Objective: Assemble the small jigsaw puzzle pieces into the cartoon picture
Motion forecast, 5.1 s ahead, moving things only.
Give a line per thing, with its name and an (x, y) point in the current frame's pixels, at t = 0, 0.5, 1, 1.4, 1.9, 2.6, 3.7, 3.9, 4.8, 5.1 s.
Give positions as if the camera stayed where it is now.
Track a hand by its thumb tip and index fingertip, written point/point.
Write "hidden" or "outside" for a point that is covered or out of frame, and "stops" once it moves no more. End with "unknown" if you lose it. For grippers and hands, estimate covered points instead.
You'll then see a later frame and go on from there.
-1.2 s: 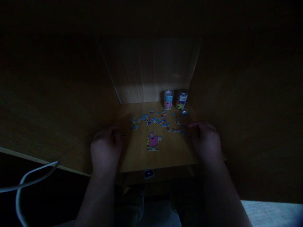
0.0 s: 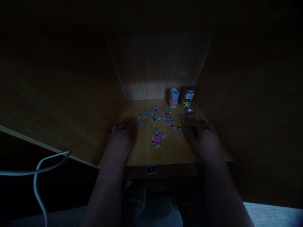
small blue puzzle piece: hidden hidden hidden hidden hidden (139, 130) (155, 131) stops
left hand: (129, 133)/(133, 126) (132, 129)/(135, 128) (131, 130)/(132, 128) (137, 133)/(139, 136) (134, 130)/(137, 128) (135, 130)/(136, 131) (151, 132)/(156, 132) (151, 131)/(156, 131) (148, 133)/(156, 132) (149, 135)/(156, 135)
right hand: (192, 129)/(188, 127) (191, 129)/(187, 127) (191, 129)/(187, 127) (191, 129)/(187, 127) (190, 129)/(187, 127) (190, 129)/(186, 128) (166, 141)/(160, 142) (166, 141)/(160, 142) (165, 142)/(159, 144) (164, 143)/(159, 144)

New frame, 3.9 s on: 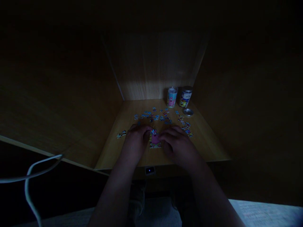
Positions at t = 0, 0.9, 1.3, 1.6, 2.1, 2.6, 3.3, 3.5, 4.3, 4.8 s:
small blue and pink puzzle piece: hidden hidden hidden hidden (142, 133) (143, 134) (148, 132) (162, 133) (166, 134) (164, 134)
left hand: (148, 132)/(154, 132) (146, 134)/(154, 133) (147, 136)/(154, 136) (138, 135)/(145, 128) (140, 134)/(139, 137) (139, 135)/(138, 136) (147, 134)/(147, 135) (162, 136)/(160, 136) (159, 140)/(163, 138) (159, 140)/(163, 141)
right hand: (164, 142)/(157, 143) (163, 143)/(157, 144) (162, 143)/(157, 145) (163, 142)/(157, 143) (164, 139)/(159, 140) (167, 137)/(161, 138) (170, 133)/(166, 132) (165, 136)/(162, 136) (168, 134)/(168, 136) (168, 135)/(168, 137)

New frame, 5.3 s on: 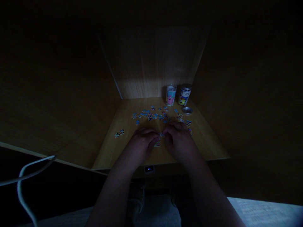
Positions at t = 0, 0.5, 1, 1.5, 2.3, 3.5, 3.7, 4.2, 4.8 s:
small blue and white puzzle piece: hidden hidden hidden hidden (173, 132) (176, 137) (176, 137) (174, 137) (165, 134)
left hand: (158, 139)/(162, 140) (158, 139)/(161, 140) (137, 129)/(144, 126) (121, 129)/(123, 125) (151, 134)/(154, 133) (156, 139)/(160, 139) (156, 140)/(160, 139) (156, 140)/(160, 139) (159, 146)/(167, 140)
right hand: (168, 134)/(163, 135) (167, 135)/(163, 136) (211, 125)/(209, 115) (201, 128)/(195, 125) (182, 130)/(176, 131) (182, 131)/(176, 128) (180, 132)/(176, 135) (177, 138)/(176, 136) (170, 134)/(169, 134)

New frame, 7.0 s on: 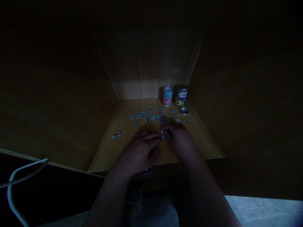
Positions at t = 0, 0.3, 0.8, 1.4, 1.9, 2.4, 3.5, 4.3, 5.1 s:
joined puzzle section with pink cartoon character: hidden hidden hidden (152, 140) (153, 140) (156, 141) (159, 143) stops
small multicolored puzzle piece: hidden hidden hidden hidden (172, 126) (169, 131) (168, 129) (162, 134) (161, 133)
left hand: (158, 148)/(166, 142) (158, 148)/(166, 142) (157, 147)/(165, 142) (143, 140)/(149, 144) (140, 136)/(146, 139) (153, 143)/(160, 142) (154, 149)/(163, 148) (157, 148)/(163, 148) (158, 149)/(163, 149)
right hand: (165, 131)/(162, 134) (165, 132)/(162, 134) (179, 122)/(175, 120) (170, 133)/(163, 137) (191, 128)/(185, 122) (171, 132)/(169, 128) (171, 130)/(169, 130) (163, 133)/(160, 134) (165, 131)/(161, 133)

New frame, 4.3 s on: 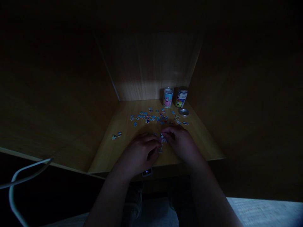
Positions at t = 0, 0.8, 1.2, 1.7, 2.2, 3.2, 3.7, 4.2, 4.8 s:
small yellow puzzle piece: hidden hidden hidden (186, 133) (185, 133) (177, 139) (171, 130) (155, 138) (149, 140)
left hand: (158, 149)/(163, 149) (158, 150)/(163, 150) (158, 150)/(164, 150) (159, 149)/(164, 149) (159, 148)/(165, 147) (150, 139)/(154, 139) (142, 133)/(146, 132) (157, 144)/(158, 135) (149, 144)/(152, 140)
right hand: (164, 134)/(160, 136) (165, 133)/(161, 134) (173, 133)/(166, 136) (199, 131)/(191, 125) (188, 135)/(188, 137) (180, 141)/(178, 141) (170, 132)/(167, 129) (158, 137)/(159, 137) (168, 132)/(165, 132)

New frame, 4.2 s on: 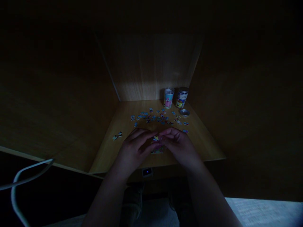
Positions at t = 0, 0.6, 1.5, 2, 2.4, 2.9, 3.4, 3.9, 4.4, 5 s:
small yellow puzzle piece: (156, 138) (150, 140) (148, 145) (143, 139) (143, 138) (143, 137) hidden hidden hidden hidden
small blue patterned puzzle piece: (185, 131) (185, 131) (185, 131) (185, 131) (185, 131) (181, 134) (175, 127) (171, 131) (166, 131) (165, 133)
left hand: (158, 145)/(159, 135) (150, 144)/(153, 140) (147, 148)/(150, 146) (142, 140)/(144, 139) (142, 139)/(143, 137) (142, 138)/(143, 138) (152, 141)/(157, 139) (165, 150)/(168, 146) stops
right hand: (159, 137)/(160, 137) (169, 132)/(166, 132) (164, 141)/(158, 147) (192, 131)/(187, 128) (186, 133)/(184, 133) (183, 135)/(182, 135) (175, 128)/(172, 126) (171, 130)/(170, 130) (169, 131)/(164, 130) (169, 131)/(164, 133)

